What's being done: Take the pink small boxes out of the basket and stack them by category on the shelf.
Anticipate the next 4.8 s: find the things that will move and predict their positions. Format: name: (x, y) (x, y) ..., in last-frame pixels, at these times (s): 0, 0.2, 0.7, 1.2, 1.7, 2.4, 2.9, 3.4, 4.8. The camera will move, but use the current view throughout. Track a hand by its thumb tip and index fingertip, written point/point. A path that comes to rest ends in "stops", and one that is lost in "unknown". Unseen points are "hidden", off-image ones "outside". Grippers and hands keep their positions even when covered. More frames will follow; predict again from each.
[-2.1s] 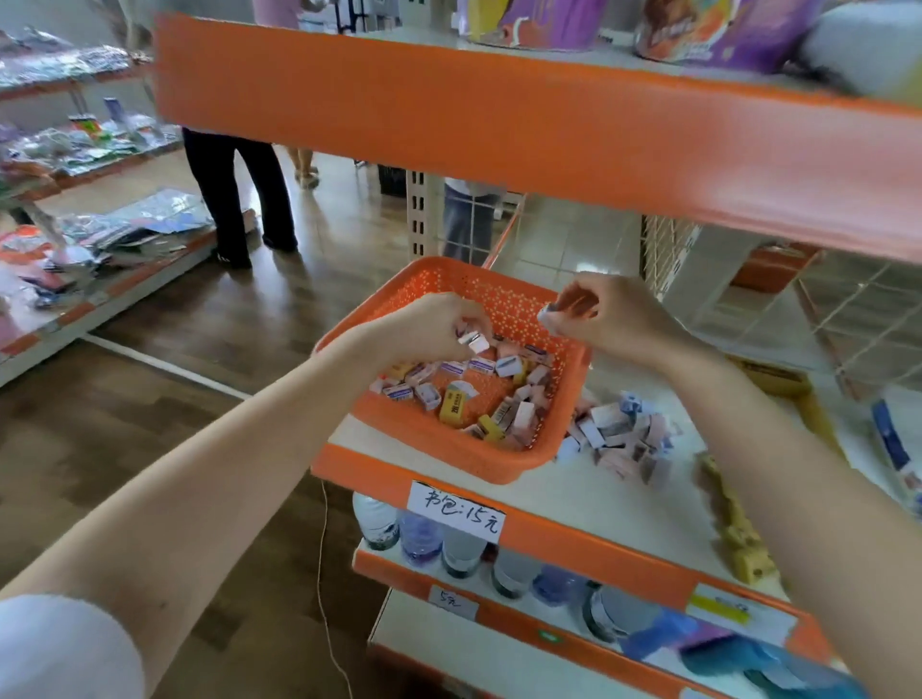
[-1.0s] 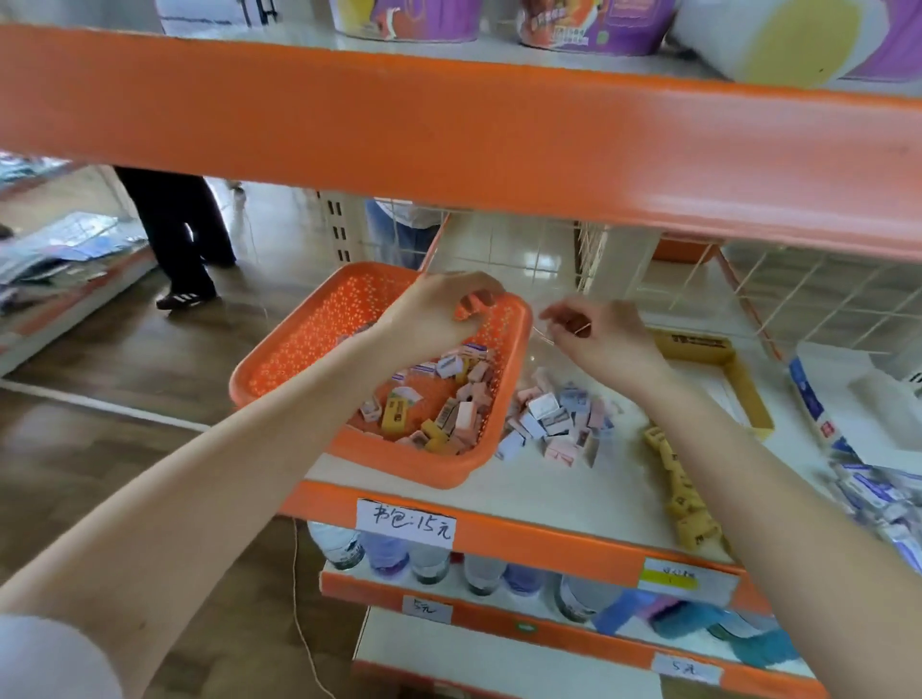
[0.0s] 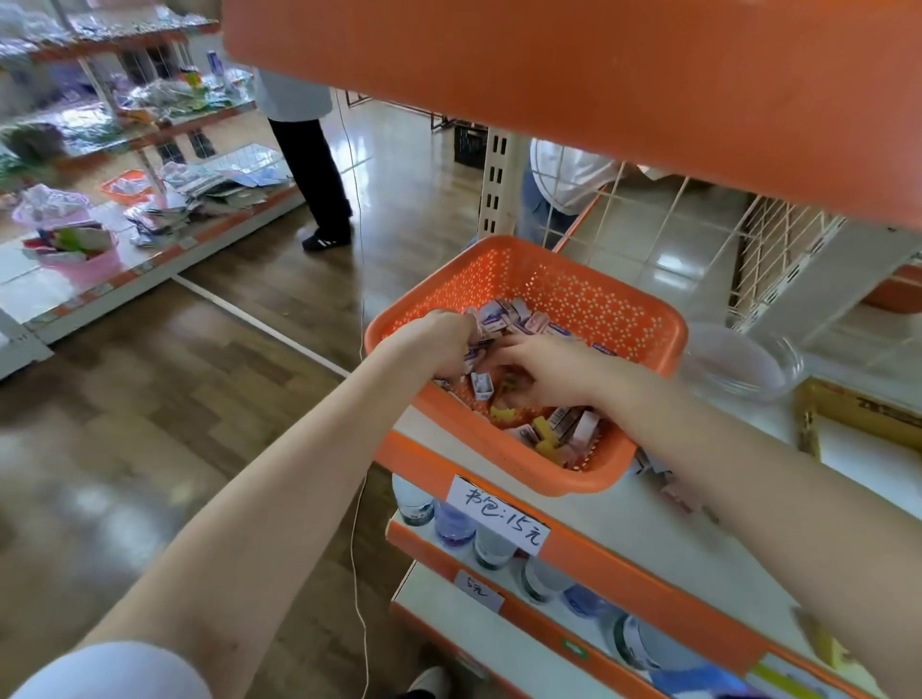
small pastel eraser box with dark label: (481, 385) (481, 385) (492, 406) (547, 346) (571, 310) (582, 293) (551, 292) (589, 259) (720, 432)
small pink eraser box: hidden hidden hidden hidden hidden (531, 324) (494, 325) (532, 295) (695, 417)
left hand: (451, 375)/(469, 336) (455, 370)/(467, 341) (454, 358)/(476, 335) (471, 353)/(491, 330) (471, 359)/(498, 341) (530, 346)/(527, 315) (497, 340)/(498, 313) (538, 305)/(544, 292) (677, 389)/(718, 388)
right hand: (502, 400)/(475, 370) (499, 401)/(483, 389) (503, 419)/(482, 404) (542, 350)/(556, 342) (561, 313)/(569, 303) (571, 288)/(580, 279) (538, 290)/(548, 280) (572, 260)/(582, 251) (731, 440)/(726, 406)

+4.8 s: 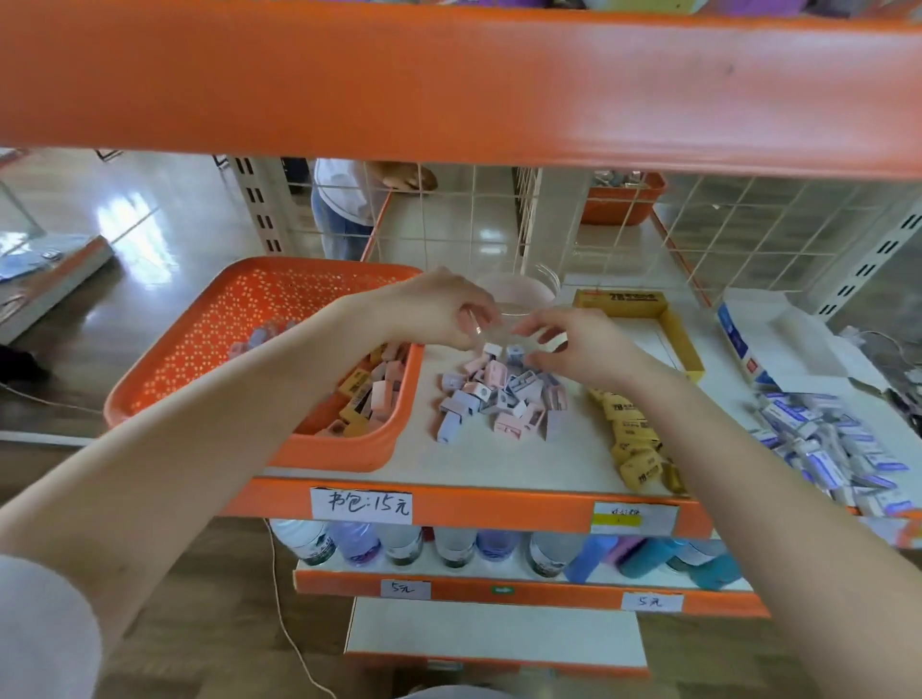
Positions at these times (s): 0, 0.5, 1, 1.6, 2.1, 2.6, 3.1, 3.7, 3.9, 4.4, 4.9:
yellow eraser box: (206, 380) (206, 380) (209, 392) (212, 403) (231, 384) (318, 302) (600, 355) (638, 388) (641, 393) hidden hidden
yellow eraser box: (325, 372) (325, 372) (317, 367) (310, 363) (319, 350) (396, 280) (655, 359) (683, 409) (673, 407) hidden hidden
right hand: (522, 357)/(512, 332) (349, 328)/(332, 320) (341, 399)/(339, 382) (326, 369)/(312, 349) (325, 358)/(310, 339) (390, 298)/(373, 274) (644, 367)/(640, 346) (683, 414)/(676, 390) (675, 387)/(670, 364) (499, 292)/(485, 286) (341, 356)/(325, 352)

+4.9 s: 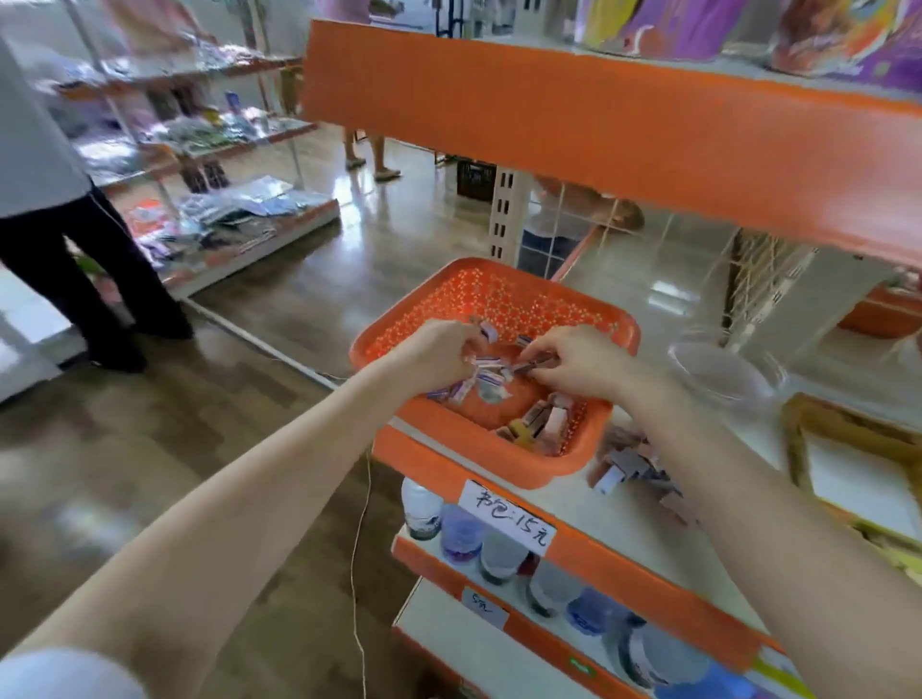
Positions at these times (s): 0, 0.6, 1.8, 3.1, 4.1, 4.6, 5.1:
white eraser with blue stripe: hidden hidden (472, 360) outside hidden hidden hidden
white eraser with blue stripe: hidden hidden (505, 381) outside hidden hidden hidden
left hand: (458, 360)/(472, 344) (451, 407)/(463, 385) (461, 366)/(454, 364) outside (877, 430)/(898, 427) (566, 344)/(582, 328) (459, 342)/(472, 329)
right hand: (530, 370)/(515, 361) (511, 390)/(492, 373) (506, 398)/(494, 378) outside outside/(920, 477) (653, 382)/(633, 378) (560, 346)/(543, 342)

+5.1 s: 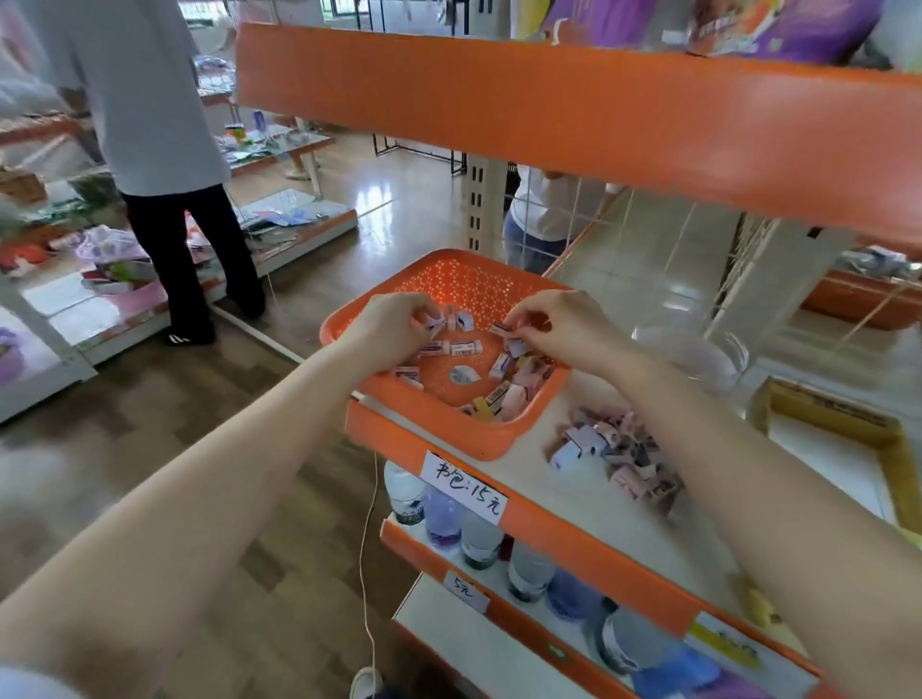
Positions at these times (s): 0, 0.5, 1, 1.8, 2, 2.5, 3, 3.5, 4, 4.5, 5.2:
small light blue eraser box: hidden hidden (443, 331) (431, 311) (452, 307) (627, 389) (636, 425) (632, 447) hidden hidden hidden
small light blue eraser box: (464, 320) (464, 320) (463, 321) (469, 314) (496, 298) (673, 375) (663, 438) (661, 454) hidden hidden hidden
left hand: (424, 325)/(438, 313) (448, 330)/(456, 301) (437, 343)/(450, 314) (423, 313)/(429, 311) (449, 313)/(449, 305) (608, 377)/(629, 370) (615, 421)/(621, 417) (603, 365)/(628, 338) (418, 330)/(431, 308) (414, 360)/(429, 321) (401, 356)/(426, 330)
right hand: (519, 328)/(504, 325) (524, 317)/(508, 310) (467, 333)/(460, 314) (466, 321)/(456, 312) (487, 305)/(489, 296) (661, 386)/(659, 367) (655, 446)/(653, 427) (663, 396)/(658, 382) (508, 335)/(501, 326) (459, 336)/(448, 324) (473, 368)/(464, 357)

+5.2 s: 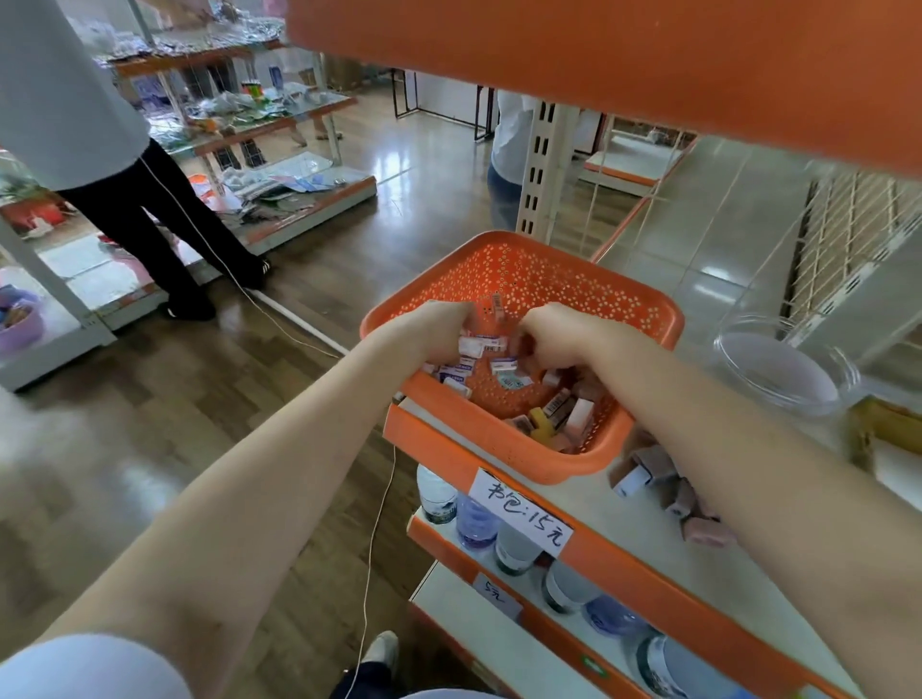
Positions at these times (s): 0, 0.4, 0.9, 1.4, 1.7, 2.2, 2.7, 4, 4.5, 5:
white eraser with blue stripe: (471, 347) (480, 356) (482, 346) (665, 329) outside outside hidden hidden hidden hidden
white eraser with blue stripe: (493, 344) (516, 342) (517, 329) (740, 331) outside outside hidden hidden hidden hidden
small pink eraser box: (579, 417) (579, 417) (579, 417) (579, 417) (579, 417) (579, 417) (579, 417) (579, 417) (577, 411) (571, 319)
left hand: (447, 353)/(473, 323) (448, 373)/(470, 338) (468, 341)/(484, 321) (659, 321)/(666, 309) outside outside outside unknown
right hand: (525, 369)/(514, 355) (531, 341)/(523, 331) (526, 330)/(523, 319) (740, 350)/(737, 329) outside outside outside (584, 363)/(557, 354) (571, 395)/(563, 394) (580, 315)/(583, 311)

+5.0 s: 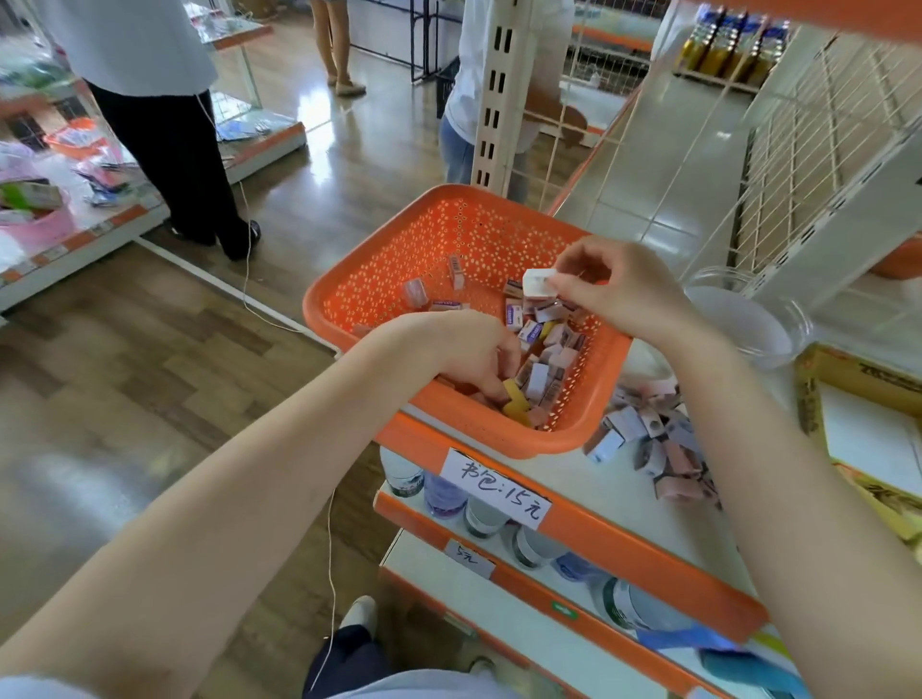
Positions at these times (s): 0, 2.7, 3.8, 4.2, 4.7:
white eraser with blue stripe: hidden (523, 342) (503, 337) (584, 279) (606, 294)
left hand: (508, 394)/(512, 376) (476, 344)/(489, 322) (475, 355)/(484, 335) (498, 319)/(523, 308) (526, 360)/(542, 317)
right hand: (549, 277)/(551, 273) (546, 353)/(519, 336) (512, 338)/(507, 335) (594, 288)/(590, 273) (606, 303)/(617, 286)

